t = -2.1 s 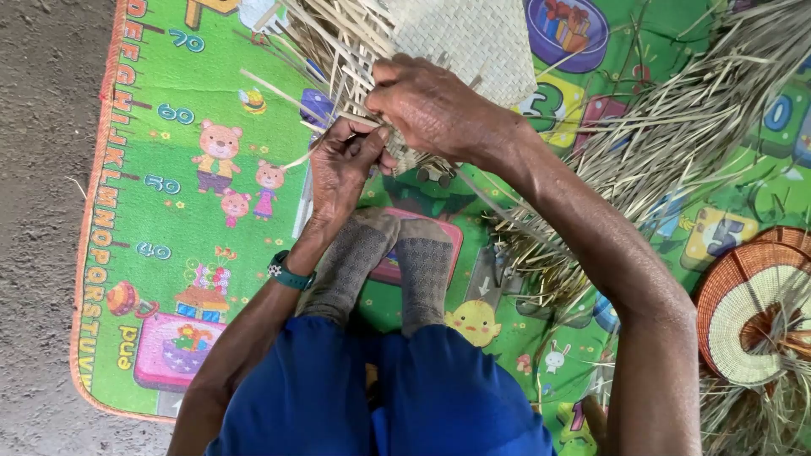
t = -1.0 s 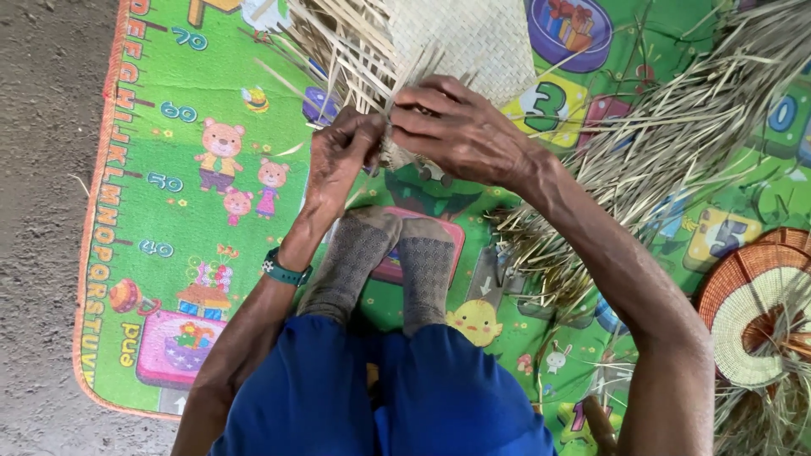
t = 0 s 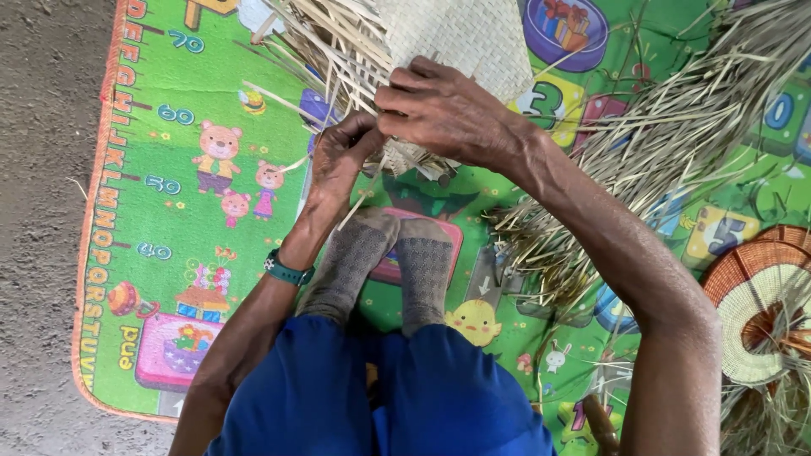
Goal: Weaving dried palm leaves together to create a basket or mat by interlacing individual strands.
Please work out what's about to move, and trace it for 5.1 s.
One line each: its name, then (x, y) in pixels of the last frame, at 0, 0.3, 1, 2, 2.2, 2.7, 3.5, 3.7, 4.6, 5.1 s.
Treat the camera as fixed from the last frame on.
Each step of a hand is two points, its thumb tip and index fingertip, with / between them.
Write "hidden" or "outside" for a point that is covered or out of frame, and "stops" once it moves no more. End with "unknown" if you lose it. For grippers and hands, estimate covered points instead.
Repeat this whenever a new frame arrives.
left hand: (387, 136)/(389, 132) (389, 139)/(391, 134) (389, 133)/(389, 123) (378, 121)/(378, 129) (368, 117)/(377, 121) (381, 123)/(374, 143) (387, 124)/(390, 124) (386, 129)/(388, 130) (388, 127)/(385, 120) (381, 125)/(379, 152)
right hand: (400, 131)/(404, 123) (393, 121)/(386, 120) (383, 115)/(374, 113) (393, 108)/(414, 125) (413, 123)/(403, 124) (376, 116)/(419, 105) (403, 103)/(407, 96) (399, 123)/(406, 118) (362, 129)/(372, 103) (398, 110)/(395, 105)

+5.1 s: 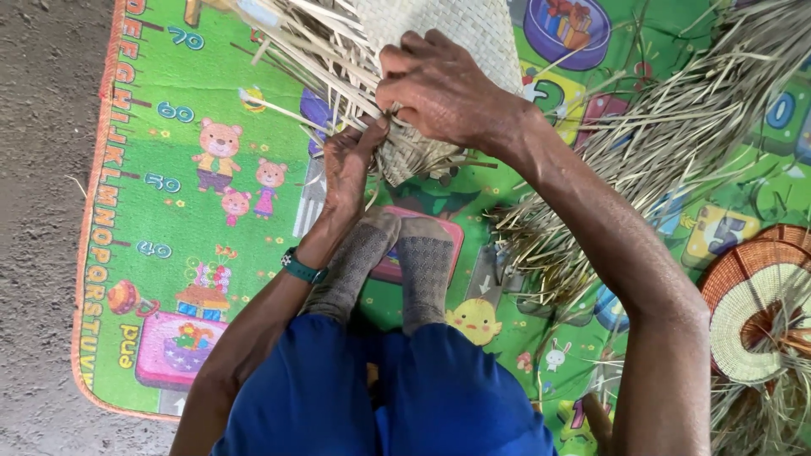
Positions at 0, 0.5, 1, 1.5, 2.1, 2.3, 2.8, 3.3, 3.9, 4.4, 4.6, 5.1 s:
left hand: (382, 126)/(380, 153) (385, 129)/(390, 129) (385, 127)/(375, 117) (386, 123)/(371, 159) (390, 123)/(387, 139) (394, 125)/(382, 158) (399, 129)/(380, 117) (382, 130)/(386, 152) (369, 116)/(367, 161) (404, 117)/(384, 134) (402, 125)/(395, 130) (401, 127)/(394, 131)
right hand: (398, 111)/(395, 106) (392, 111)/(383, 111) (394, 105)/(379, 102) (376, 110)/(396, 109) (431, 141)/(425, 145) (442, 131)/(434, 146) (391, 121)/(394, 116) (388, 129)/(401, 131) (382, 219)/(367, 213) (368, 224)/(364, 222) (359, 223)/(347, 220) (358, 235)/(344, 229)

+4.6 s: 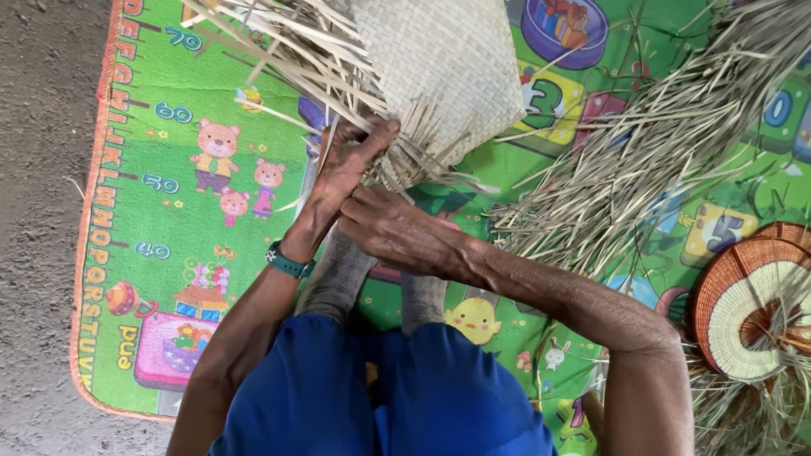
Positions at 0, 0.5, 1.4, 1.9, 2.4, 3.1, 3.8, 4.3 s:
partly woven palm-leaf basket: (422, 71) (420, 71) (385, 54) (354, 25) (375, 38) (374, 29) (371, 29) (380, 28)
left hand: (397, 128)/(391, 133) (396, 130)/(390, 134) outside/(281, 2) outside/(380, 15) (412, 77)/(383, 50) (391, 55)/(391, 65) (368, 59)/(364, 66) (364, 51)/(364, 78)
right hand: (356, 226)/(344, 223) (355, 238)/(341, 232) (355, 263)/(347, 258) (352, 264)/(346, 258) (360, 255)/(356, 255) (472, 118)/(466, 107) (389, 105)/(393, 99) (392, 98)/(390, 79)

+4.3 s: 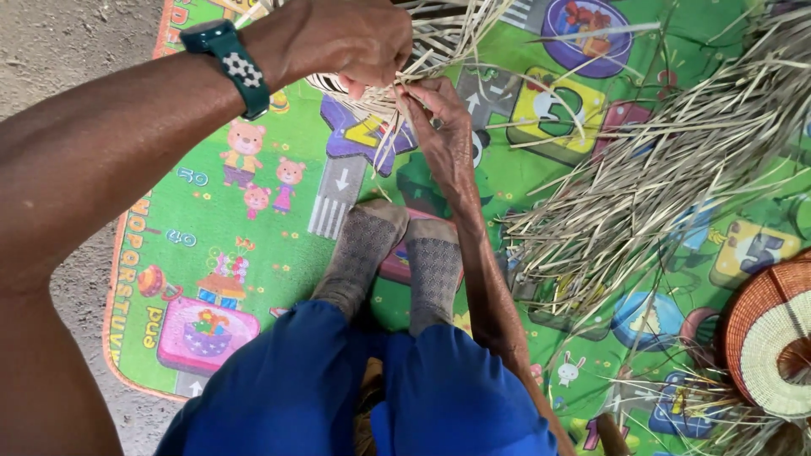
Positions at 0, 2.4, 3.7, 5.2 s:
left hand: (371, 59)/(372, 86) (338, 72)/(369, 43) (374, 47)/(368, 51) (371, 124)/(388, 110)
right hand: (398, 104)/(396, 86) (423, 357)/(424, 340) (412, 348)/(424, 287) (397, 351)/(437, 232)

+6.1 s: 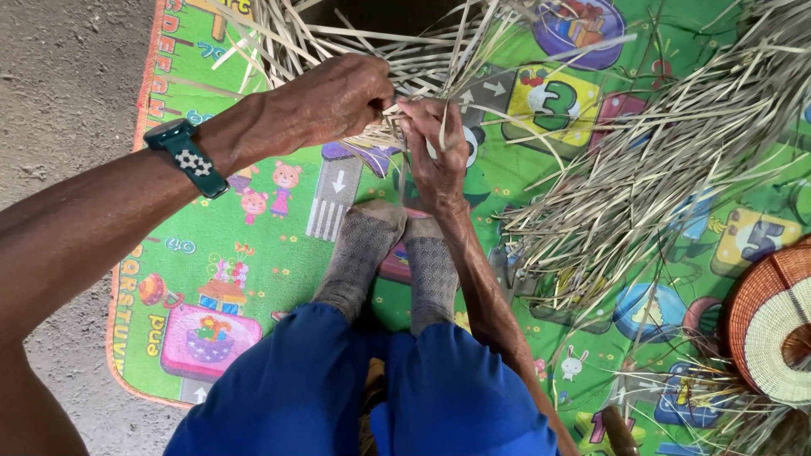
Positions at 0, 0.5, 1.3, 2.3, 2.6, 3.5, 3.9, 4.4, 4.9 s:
left hand: (372, 111)/(375, 119) (372, 114)/(372, 121) (389, 112)/(371, 119) (382, 93)/(366, 103) (376, 88)/(359, 102) (387, 99)/(364, 110) (367, 109)/(350, 125) (392, 101)/(385, 101) (389, 82)/(379, 104)
right hand: (398, 358)/(427, 235) (402, 371)/(437, 262) (409, 311)/(406, 207) (426, 298)/(442, 219) (436, 325)/(441, 218) (423, 258)/(453, 175) (422, 252)/(444, 176) (432, 275)/(454, 226) (432, 292)/(442, 212)

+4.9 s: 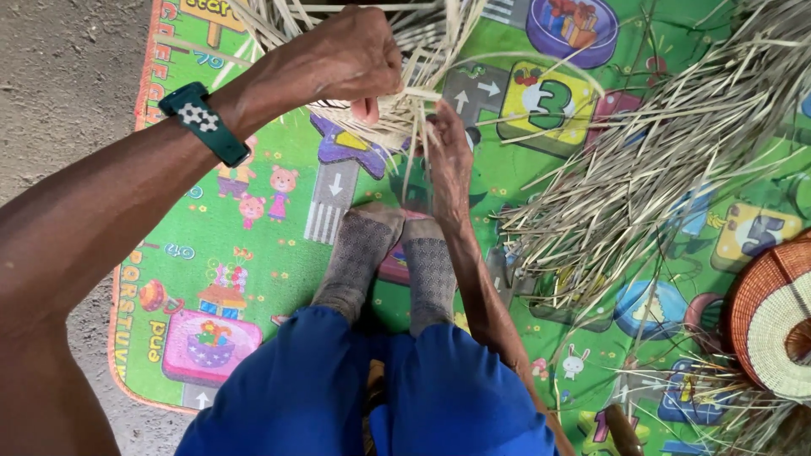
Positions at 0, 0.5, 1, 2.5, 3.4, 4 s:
partly woven palm-leaf basket: (374, 53) (367, 60) (367, 61) (343, 58) (336, 49) (336, 48)
left hand: (380, 82)/(370, 104) (377, 77)/(371, 85) (370, 69)/(369, 71) (338, 91)/(347, 108) (347, 79)/(348, 95) (350, 73)/(336, 88)
right hand: (425, 291)/(434, 210) (402, 343)/(436, 225) (398, 368)/(442, 261) (376, 74)/(374, 68) (378, 96)/(372, 89) (357, 123)/(353, 104)

